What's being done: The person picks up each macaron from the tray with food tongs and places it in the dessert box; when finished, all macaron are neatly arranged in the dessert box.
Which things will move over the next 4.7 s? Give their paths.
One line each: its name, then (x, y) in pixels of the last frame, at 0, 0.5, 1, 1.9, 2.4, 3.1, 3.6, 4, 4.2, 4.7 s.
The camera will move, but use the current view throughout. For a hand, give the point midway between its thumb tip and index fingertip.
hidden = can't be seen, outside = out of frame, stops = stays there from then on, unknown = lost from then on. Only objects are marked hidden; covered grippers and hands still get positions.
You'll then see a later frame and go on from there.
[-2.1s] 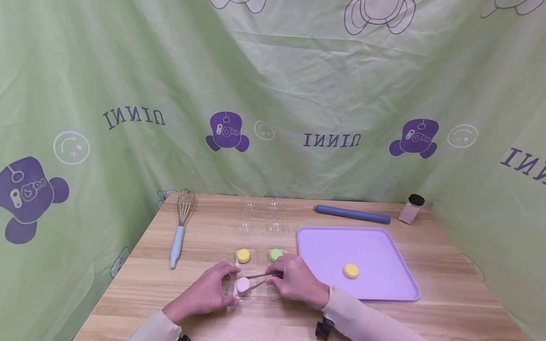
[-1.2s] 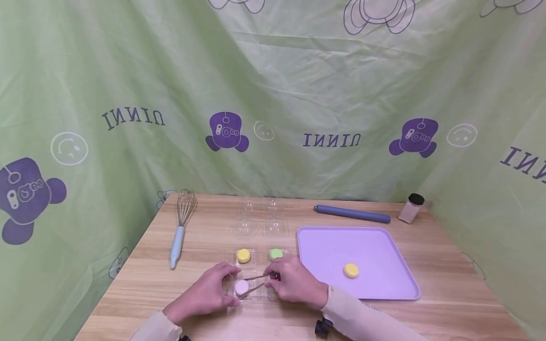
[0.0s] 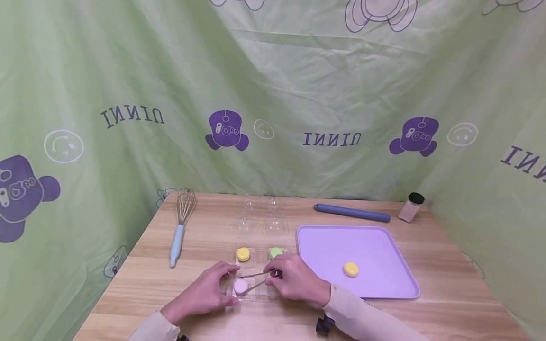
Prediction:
metal food tongs: (259, 278) (266, 266) (298, 237) (374, 230) (376, 250) (373, 267) (372, 268) (371, 266) (371, 265) (373, 257)
yellow macaron: (351, 269) (351, 269) (351, 269) (351, 269) (351, 269) (351, 269) (349, 267) (349, 266) (350, 265) (350, 254)
left hand: (239, 288) (234, 273) (252, 258) (274, 283) stops
right hand: (264, 280) (273, 267) (304, 240) (378, 233) (380, 253) (378, 271) (379, 272) (376, 271) (377, 269) (379, 260)

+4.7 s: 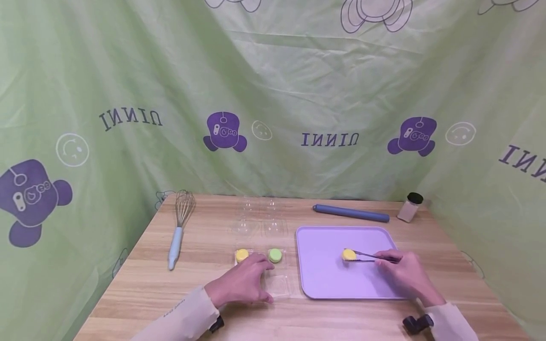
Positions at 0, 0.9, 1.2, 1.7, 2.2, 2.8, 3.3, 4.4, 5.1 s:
metal food tongs: (372, 258) (358, 232) (343, 230) (319, 242) (304, 265) (301, 273) stops
yellow macaron: (349, 255) (337, 221) (318, 222) (295, 241) (282, 271) (279, 281) stops
right hand: (377, 261) (365, 234) (347, 232) (323, 245) (309, 266) (303, 275) (301, 279) (303, 277) (305, 276)

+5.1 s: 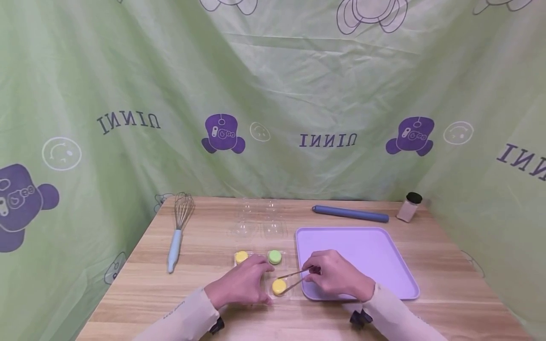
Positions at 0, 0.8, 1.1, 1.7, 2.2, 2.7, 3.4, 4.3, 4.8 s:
metal food tongs: (300, 276) (307, 265) (311, 256) (353, 221) (384, 217) (411, 222) (425, 243) (422, 249) (421, 250)
right hand: (304, 277) (313, 266) (316, 257) (359, 226) (392, 220) (418, 227) (434, 243) (429, 247) (429, 248)

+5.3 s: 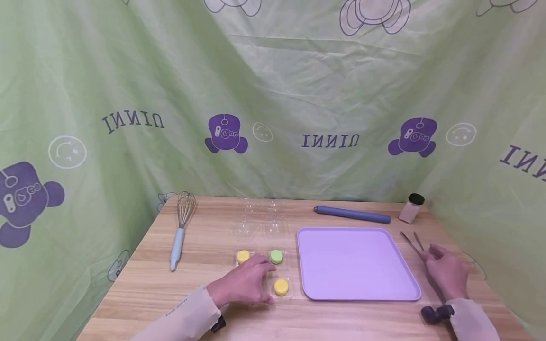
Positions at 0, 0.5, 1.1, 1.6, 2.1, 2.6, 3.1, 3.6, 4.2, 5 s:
clear plastic dome lid: (248, 207) (248, 207) (248, 207) (248, 207) (248, 207) (248, 207) (248, 207) (248, 207) (248, 204) (244, 188)
left hand: (274, 289) (274, 287) (256, 245) (216, 190) (206, 163) (220, 153) (233, 175) (242, 195) (243, 202) (235, 180)
right hand: (432, 249) (434, 248) (440, 226) (420, 183) (370, 146) (295, 144) (258, 179) (257, 199) (255, 206) (251, 189)

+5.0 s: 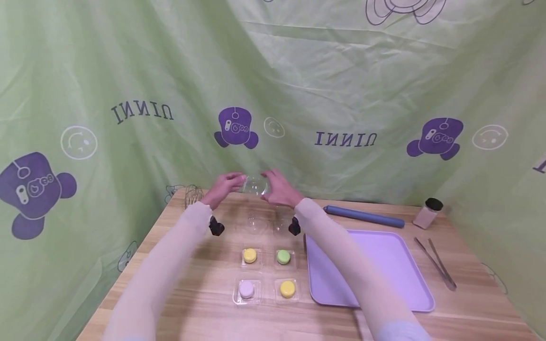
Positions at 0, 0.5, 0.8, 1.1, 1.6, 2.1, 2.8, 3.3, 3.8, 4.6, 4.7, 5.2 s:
clear plastic dome lid: (254, 187) (254, 195) (254, 196) (253, 199) (252, 198) (254, 220) (252, 246) (250, 253) stops
left hand: (244, 177) (246, 187) (248, 196) (248, 199) (244, 195) (249, 220) (248, 250) (247, 256) (247, 256) (246, 258) (246, 258) (242, 254)
right hand: (260, 186) (261, 188) (261, 196) (261, 199) (260, 195) (257, 220) (254, 249) (253, 255) stops

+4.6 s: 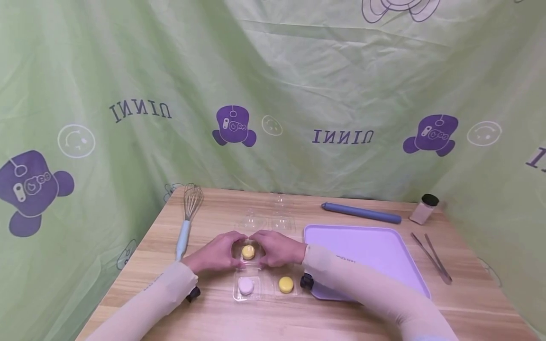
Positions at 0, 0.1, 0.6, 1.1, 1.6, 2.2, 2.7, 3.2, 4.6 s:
left hand: (246, 254) (246, 254) (242, 251) (242, 197) (262, 189) (268, 197) (272, 200) (278, 196) (271, 190)
right hand: (252, 254) (252, 254) (253, 252) (272, 199) (292, 190) (292, 202) (290, 199) (287, 195) (282, 191)

